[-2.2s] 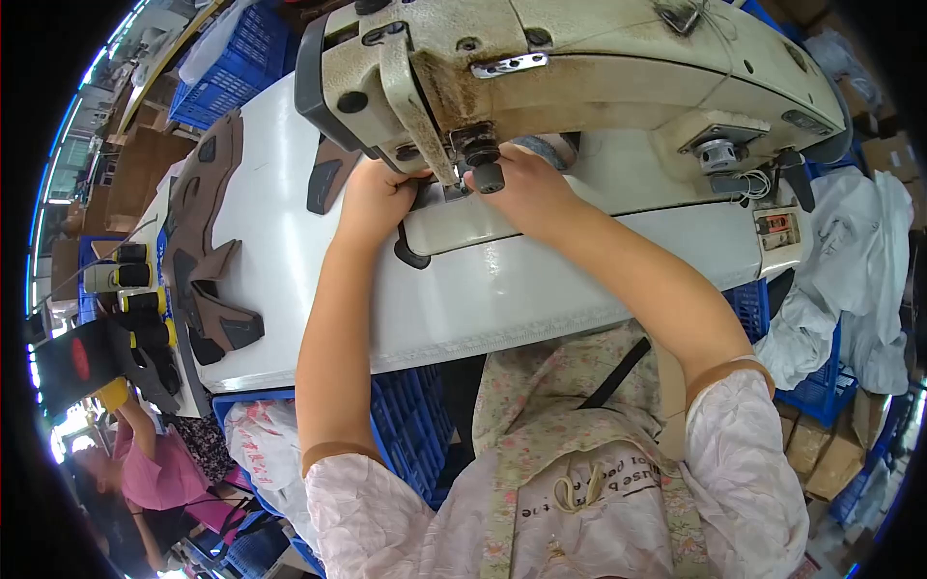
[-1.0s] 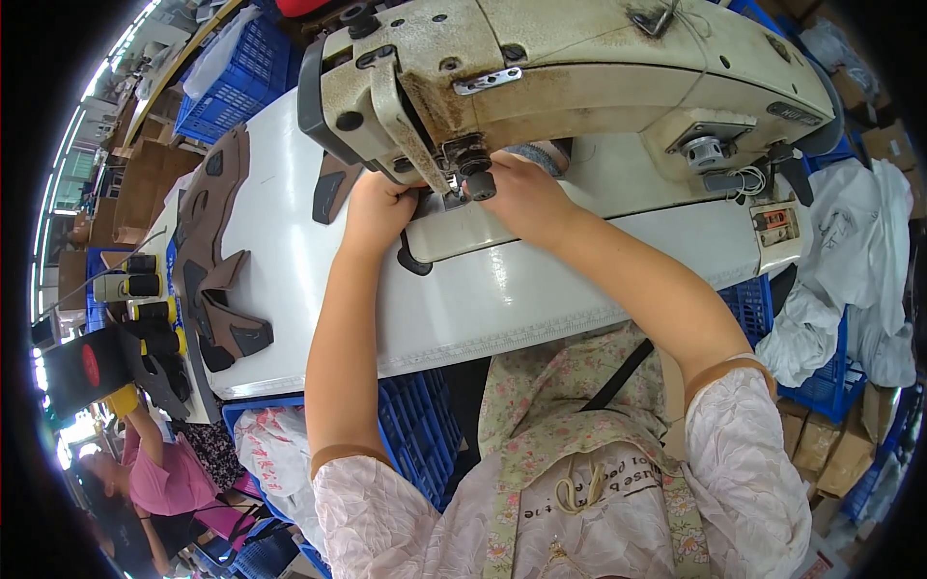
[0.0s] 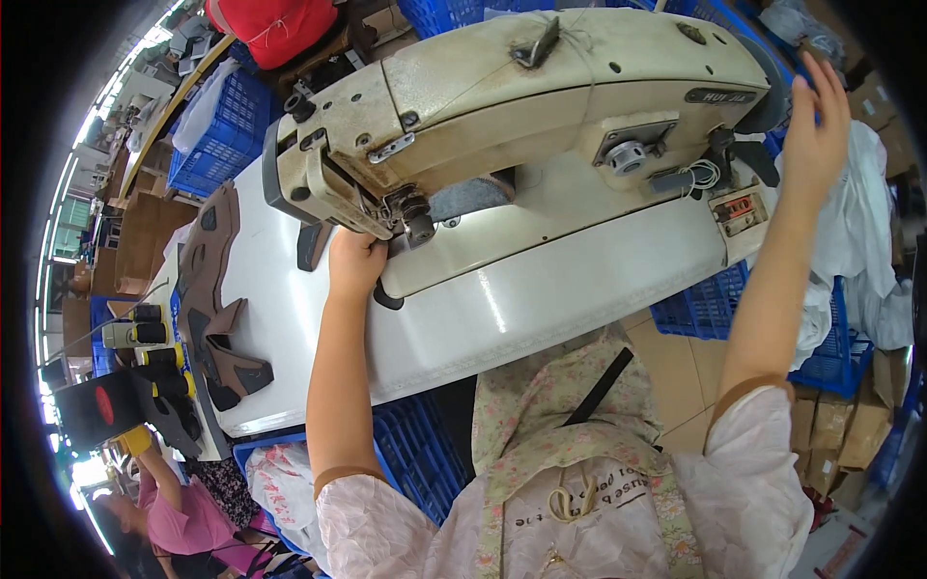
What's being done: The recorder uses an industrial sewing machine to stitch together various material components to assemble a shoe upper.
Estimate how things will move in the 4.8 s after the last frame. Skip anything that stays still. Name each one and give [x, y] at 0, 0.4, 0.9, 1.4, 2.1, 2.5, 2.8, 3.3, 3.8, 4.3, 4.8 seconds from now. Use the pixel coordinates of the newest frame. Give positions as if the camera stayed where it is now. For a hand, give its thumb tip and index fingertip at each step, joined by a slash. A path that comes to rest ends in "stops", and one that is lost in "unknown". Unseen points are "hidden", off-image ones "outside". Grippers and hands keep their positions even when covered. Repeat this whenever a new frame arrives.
brown and black shoe upper: [394, 214] [379, 225] [389, 218] [385, 220] [315, 253] [332, 230] [329, 230] [278, 252] [280, 246] [276, 244] [269, 270]
orange thread snips: [740, 208] [740, 208] [740, 208] [729, 220] [422, 335] [350, 288] [395, 287] [416, 313] [369, 282] [367, 283] [568, 240]
grey sewing machine handwheel: [772, 90] [747, 82] [773, 111] [760, 91] stops
left hand: [378, 240]/[385, 225] [375, 246]/[383, 229] [378, 237]/[389, 220] [363, 250]/[373, 230] [394, 258]/[386, 241] [413, 246]/[405, 233] [410, 244]/[401, 222] [335, 276]/[332, 244] [324, 279]/[316, 248] [323, 282]/[319, 250] [308, 287]/[310, 258]
right hand: [786, 81]/[786, 67] [768, 99]/[766, 97] [777, 116]/[773, 112] [730, 226]/[729, 213] [417, 334]/[401, 259] [349, 261]/[364, 191] [405, 266]/[394, 250] [405, 292]/[408, 293] [363, 248]/[355, 264] [364, 249]/[353, 261] [706, 215]/[703, 203]

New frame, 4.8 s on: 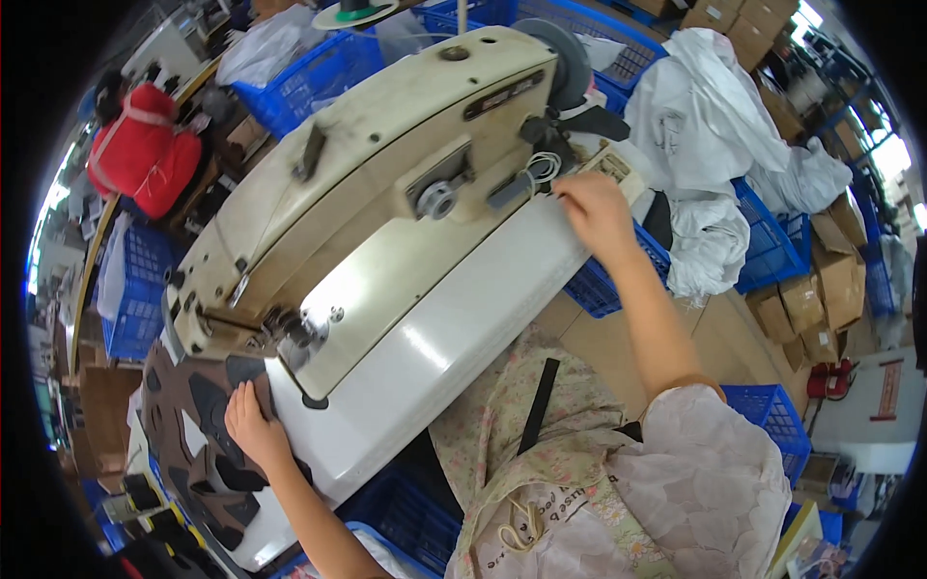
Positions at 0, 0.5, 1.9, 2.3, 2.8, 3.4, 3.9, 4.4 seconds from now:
brown and black shoe upper: [217, 405] [214, 443] [152, 379] [181, 488] outside [378, 508] [386, 497] [397, 478]
orange thread snips: [445, 282] [600, 182] stops
black leather patch: hidden [574, 112] [686, 111] outside outside [384, 434] [350, 426] [359, 474]
left hand: [256, 410]/[246, 384] [252, 409]/[243, 387] [135, 418]/[131, 418] [147, 503]/[146, 499] unknown
right hand: [566, 199]/[558, 190] [576, 102]/[584, 88] [693, 103]/[714, 97] [435, 546]/[401, 569] outside [403, 418]/[398, 406] [402, 383]/[394, 385] [412, 379]/[378, 344]

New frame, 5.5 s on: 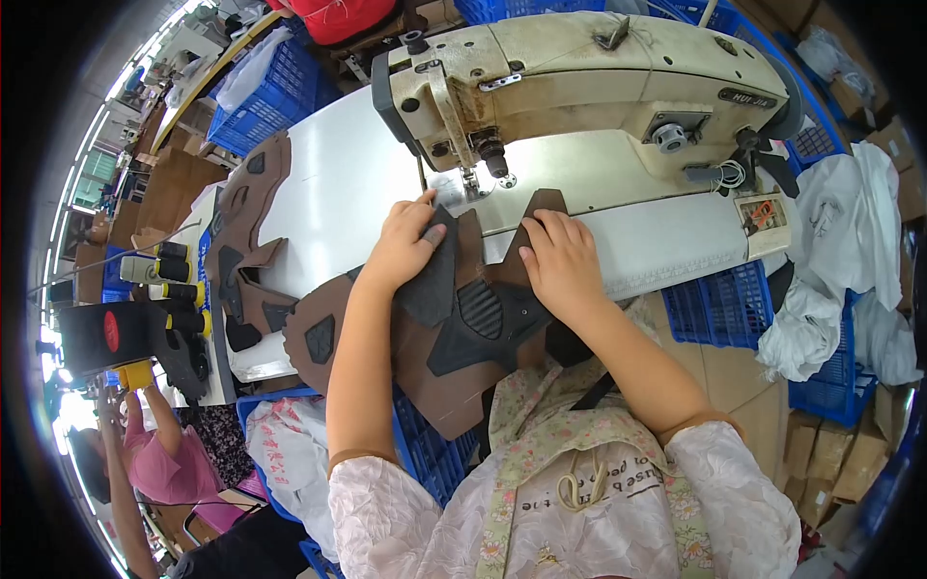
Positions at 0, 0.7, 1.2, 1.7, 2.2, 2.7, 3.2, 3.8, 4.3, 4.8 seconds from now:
brown and black shoe upper: [456, 326] [463, 340] [473, 341] [469, 343] [472, 343] [473, 341] [484, 325] [492, 313] stops
black leather patch: [432, 272] [457, 268] [469, 244] [470, 244] [472, 240] [471, 238] [462, 223] [457, 215] stops
left hand: [438, 233]/[434, 216] [462, 219]/[450, 210] [469, 256]/[473, 229] [470, 252]/[471, 220] [473, 254]/[471, 216] [473, 256]/[471, 218] [472, 241]/[468, 209] [470, 229]/[463, 198] stops
right hand: [525, 252]/[530, 223] [493, 282]/[498, 237] [497, 287]/[496, 239] [497, 286]/[497, 239] [497, 285]/[499, 240] [499, 283]/[497, 242] [502, 266]/[492, 224] [503, 249]/[487, 212] stops

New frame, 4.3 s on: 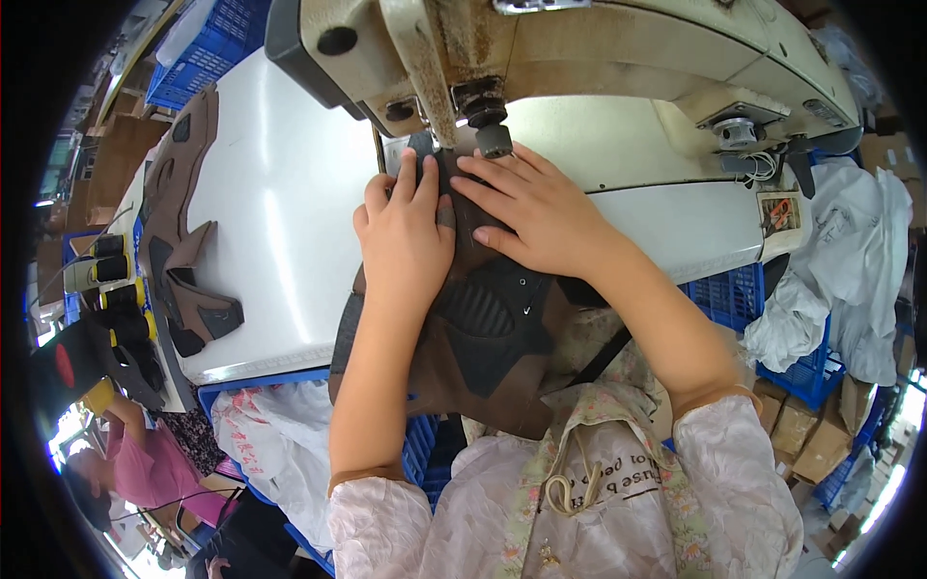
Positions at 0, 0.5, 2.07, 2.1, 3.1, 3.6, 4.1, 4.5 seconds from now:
brown and black shoe upper: [466, 311] [467, 308] [472, 300] [472, 301] [460, 270] [451, 251] [444, 240] [438, 225]
black leather patch: [424, 177] [425, 178] [420, 174] [420, 174] [400, 165] [393, 153] [385, 146] [379, 138]
left hand: [438, 203]/[428, 162] [441, 202]/[429, 162] [446, 214]/[451, 180] [446, 213]/[452, 179] [446, 205]/[430, 192] [436, 186]/[423, 181] [427, 174]/[419, 168] [421, 162]/[413, 156]
right hand: [482, 233]/[464, 182] [483, 233]/[465, 182] [483, 267]/[487, 197] [483, 269]/[488, 197] [467, 220]/[480, 151] [464, 197]/[476, 133] [462, 184]/[472, 122] [456, 173]/[470, 117]

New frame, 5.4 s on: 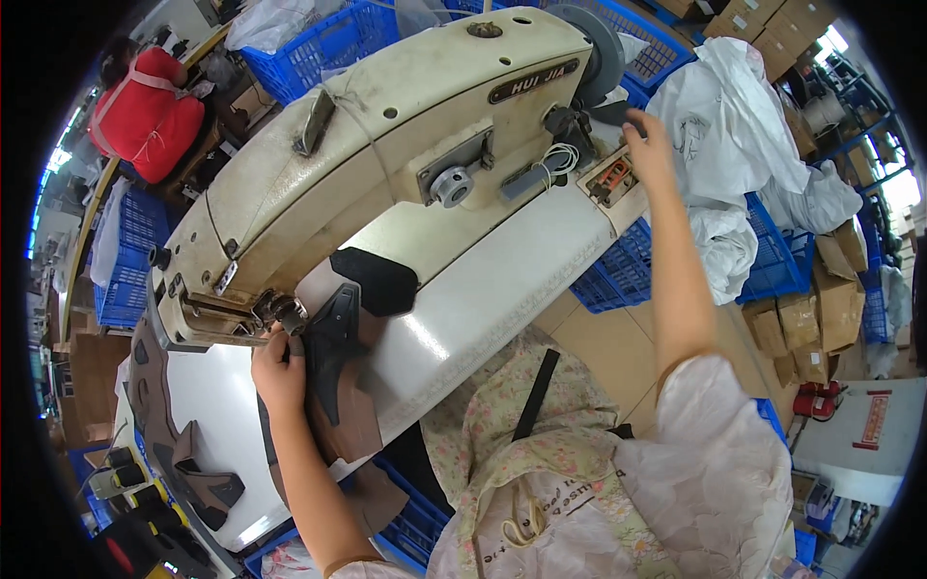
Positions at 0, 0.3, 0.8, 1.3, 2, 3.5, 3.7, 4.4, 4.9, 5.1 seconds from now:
brown and black shoe upper: [330, 362] [324, 365] [325, 360] [324, 362] [323, 375] [386, 306] [389, 311] [400, 307] [401, 310] [406, 317]
black reverse-stitch lever: [611, 113] [609, 120] [610, 121] [601, 119] [600, 130] stops
left hand: [294, 338]/[289, 332] [293, 341]/[287, 335] [294, 334]/[290, 330] [293, 335]/[289, 331] [297, 339]/[292, 320] [282, 381]/[295, 329] [282, 366]/[297, 330] stops
right hand: [626, 123]/[627, 115] [610, 142]/[613, 130] [610, 141]/[608, 129] [608, 150]/[604, 130] [332, 402]/[318, 367] [330, 375]/[321, 346] [335, 378]/[324, 351] [347, 385]/[342, 369] [356, 415]/[348, 385] [684, 86]/[683, 58]

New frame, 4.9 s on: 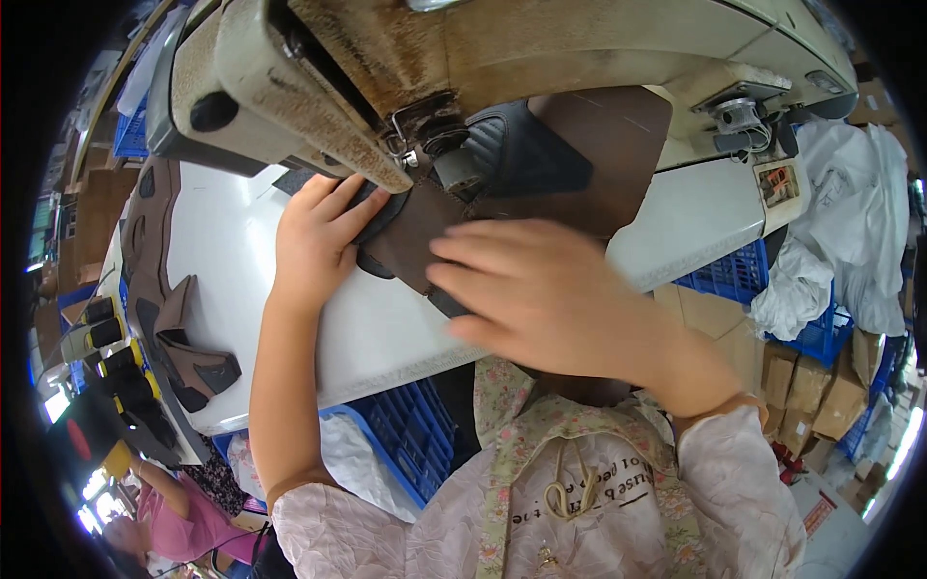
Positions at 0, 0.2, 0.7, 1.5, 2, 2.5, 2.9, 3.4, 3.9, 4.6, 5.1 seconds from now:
black leather patch: [355, 195] [353, 187] [354, 190] [360, 184] [364, 191] [367, 187] [366, 183] [365, 180] [365, 175] [362, 170] [323, 180]
left hand: [341, 231]/[382, 188] [338, 226]/[381, 181] [344, 229]/[383, 189] [348, 224]/[387, 183] [352, 226]/[389, 189] [352, 224]/[389, 189] [348, 221]/[386, 181] [347, 216]/[386, 177] [348, 213]/[387, 173] [345, 206]/[383, 172] [362, 211]/[370, 180]

